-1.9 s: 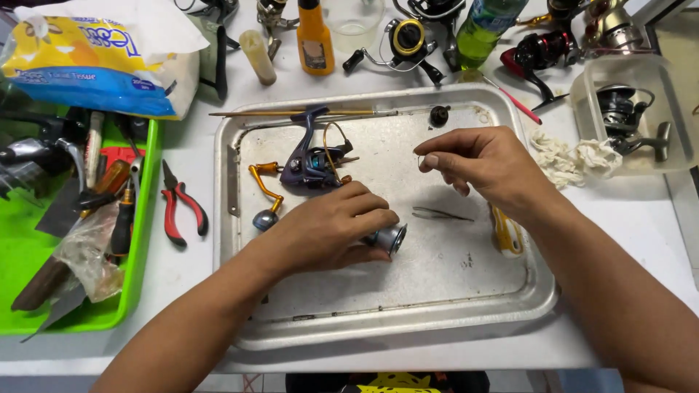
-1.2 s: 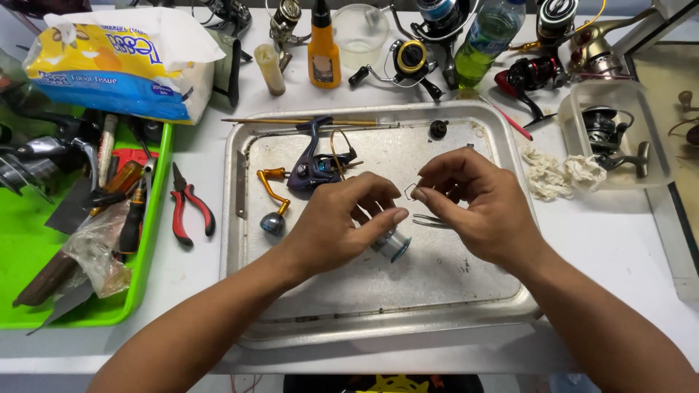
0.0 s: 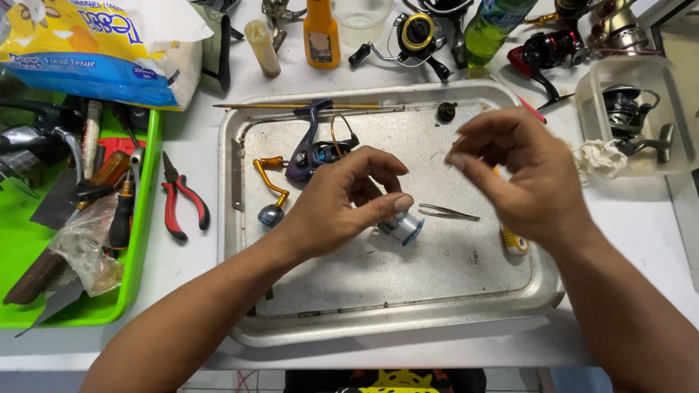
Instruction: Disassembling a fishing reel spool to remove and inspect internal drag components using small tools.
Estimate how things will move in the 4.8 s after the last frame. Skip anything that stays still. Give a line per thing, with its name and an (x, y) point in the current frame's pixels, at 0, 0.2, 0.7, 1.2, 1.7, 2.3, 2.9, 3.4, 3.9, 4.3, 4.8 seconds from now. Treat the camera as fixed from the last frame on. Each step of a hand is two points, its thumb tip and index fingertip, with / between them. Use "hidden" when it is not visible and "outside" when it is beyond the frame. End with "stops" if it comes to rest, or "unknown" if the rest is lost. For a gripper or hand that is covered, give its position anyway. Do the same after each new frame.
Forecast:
silver and blue reel spool: (402, 226) (402, 226) (402, 226) (402, 226) (402, 226) (402, 226) (396, 227) (397, 237) (387, 229) (385, 226) (383, 224)
thin wire retaining clip: (450, 159) (474, 119) (486, 119) stops
left hand: (408, 202)/(405, 182) (398, 191)/(389, 198) (341, 138)/(341, 136) (347, 146)/(346, 139) (335, 132)/(339, 143) (338, 166)/(337, 174) (376, 232)/(395, 209) (400, 255)/(404, 210) (397, 257)/(396, 206) (391, 252)/(389, 203) (390, 252)/(387, 201)
right hand: (453, 168)/(463, 140) (483, 119)/(494, 96) (592, 55)/(587, 54) (460, 165)/(459, 146) (430, 181)/(425, 173) (414, 197)/(415, 189) (401, 245)/(394, 203) (403, 213)/(384, 213) (425, 221)/(423, 192) (436, 231)/(438, 205) (448, 222)/(454, 213)

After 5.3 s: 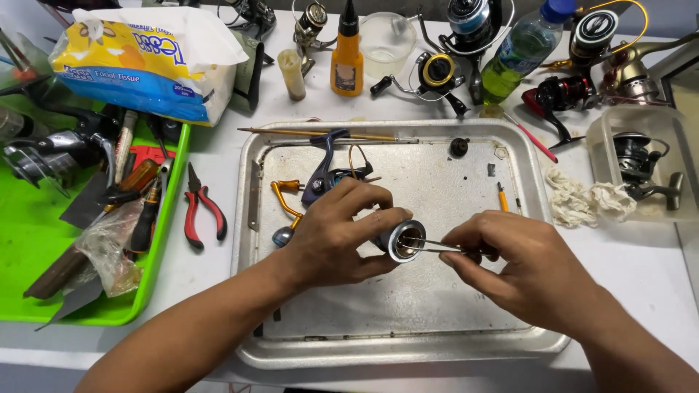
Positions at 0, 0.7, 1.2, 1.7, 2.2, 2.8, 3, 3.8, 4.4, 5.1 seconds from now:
silver and blue reel spool: (400, 239) (401, 235) (398, 232) (395, 228) (392, 225) (390, 226) (387, 223) (386, 222) (390, 216) (391, 222)
metal tweezers: (437, 247) (437, 241) (434, 237) (447, 242) (436, 244) (431, 247) (425, 247) (426, 238) (451, 209) (480, 171)
small brown drag washer: hidden hidden hidden hidden hidden hidden hidden (401, 223) (424, 205) (449, 174)
left hand: (408, 246)/(406, 215) (410, 241)/(409, 216) (404, 241)/(406, 213) (405, 243)/(401, 206) (406, 241)/(398, 203) (407, 244)/(394, 205) (404, 238)/(390, 204) (403, 236)/(386, 204) (400, 235)/(390, 196) (396, 241)/(391, 200)
right hand: (445, 260)/(450, 251) (443, 253)/(445, 251) (445, 241)/(440, 240) (444, 257)/(447, 243) (439, 256)/(449, 245) (436, 260)/(446, 251) (430, 262)/(440, 253) (427, 247)/(435, 245) (463, 215)/(458, 213) (480, 177)/(485, 177)

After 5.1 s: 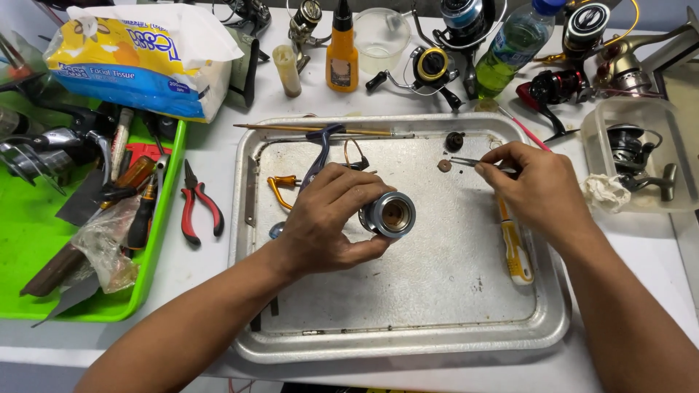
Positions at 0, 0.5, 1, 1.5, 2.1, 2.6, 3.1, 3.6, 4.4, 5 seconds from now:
metal tweezers: (477, 164) (444, 232) (433, 230) (436, 221) (437, 220) (435, 221) (433, 212) (438, 205) (423, 222) (428, 220)
left hand: (394, 232)/(388, 191) (402, 229)/(394, 194) (405, 222)/(404, 200) (408, 226)/(404, 197) (404, 222)/(399, 190) (403, 220)/(403, 193) (401, 221)/(405, 193) (398, 217)/(401, 187) stops
right hand: (477, 169)/(483, 169) (444, 242)/(451, 227) (436, 241)/(439, 229) (444, 229)/(440, 223) (445, 233)/(447, 218) (436, 232)/(437, 221) (440, 217)/(437, 212) (445, 214)/(445, 205) (430, 225)/(435, 227) (433, 222)/(441, 221)

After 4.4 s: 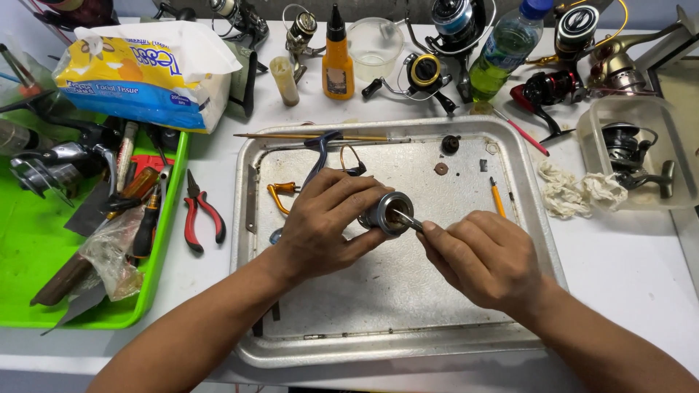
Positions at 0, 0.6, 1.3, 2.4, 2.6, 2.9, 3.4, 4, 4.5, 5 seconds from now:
metal tweezers: (416, 225) (420, 222) (434, 223) (438, 205) (458, 184) (481, 161) (467, 160) (444, 223) (433, 226) (427, 221)
small brown drag washer: hidden (394, 215) hidden (414, 206) (435, 183) (459, 158) (439, 163) stops
left hand: (397, 226)/(394, 191) (396, 224)/(394, 190) (394, 221)/(403, 201) (384, 212)/(390, 181) (386, 215)/(386, 181) (386, 225)/(389, 188) (387, 224)/(388, 189) (390, 229)/(391, 193) (394, 231)/(396, 198) (396, 228)/(396, 197)
right hand: (423, 227)/(428, 229) (426, 225)/(434, 223) (436, 225)/(433, 219) (452, 205)/(441, 207) (472, 184)/(460, 186) (494, 162)/(490, 168) (474, 168)/(479, 162) (455, 233)/(455, 223) (430, 235)/(434, 223) (434, 230)/(431, 224)

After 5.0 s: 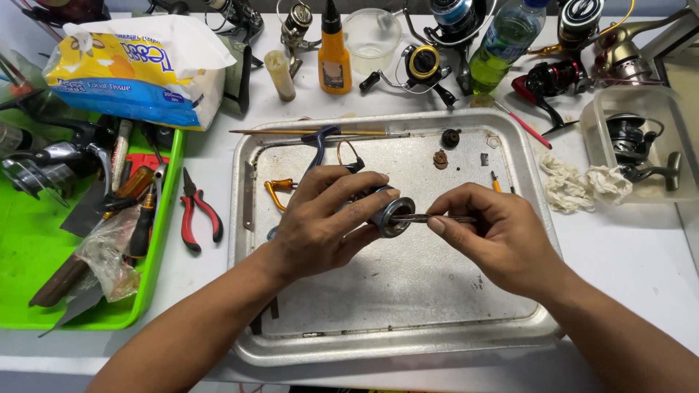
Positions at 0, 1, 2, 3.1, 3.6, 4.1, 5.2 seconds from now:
silver and blue reel spool: (391, 214) (385, 214) (385, 213) (400, 216) (407, 231) (413, 246) (396, 240)
metal tweezers: (426, 218) (471, 158) (447, 201) hidden (447, 197) stops
left hand: (394, 225)/(393, 194) (384, 223)/(385, 187) (380, 228)/(378, 185) (394, 235)/(402, 195) (399, 244)/(412, 215) (408, 264)/(417, 235) (401, 252)/(401, 219)
right hand: (433, 226)/(430, 221) (483, 161)/(483, 163) (455, 203)/(455, 197) (417, 235)/(407, 189) (411, 240)/(402, 198) (406, 249)/(395, 217) (408, 262)/(415, 244)

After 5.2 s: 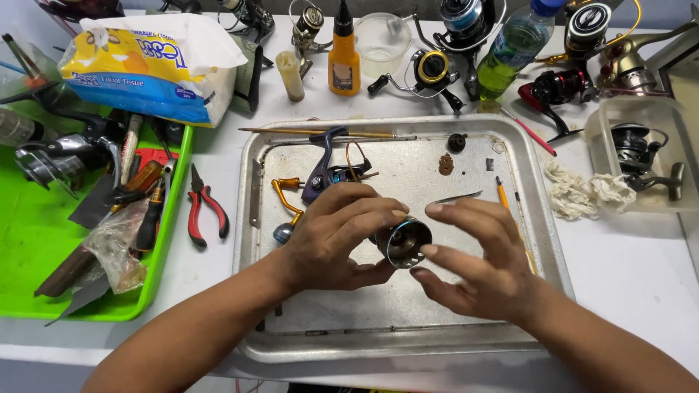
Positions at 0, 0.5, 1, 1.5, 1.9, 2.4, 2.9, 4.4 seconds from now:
silver and blue reel spool: (403, 240) (405, 243) (406, 243) (404, 243) (405, 241) (405, 243) (404, 241) (413, 253)
right hand: (414, 263)/(422, 245) (411, 258)/(414, 249) (412, 260)/(411, 249) (411, 257)/(412, 247) (411, 256)/(412, 248) (410, 254)/(413, 249) (410, 252)/(414, 247) (393, 254)/(397, 203)

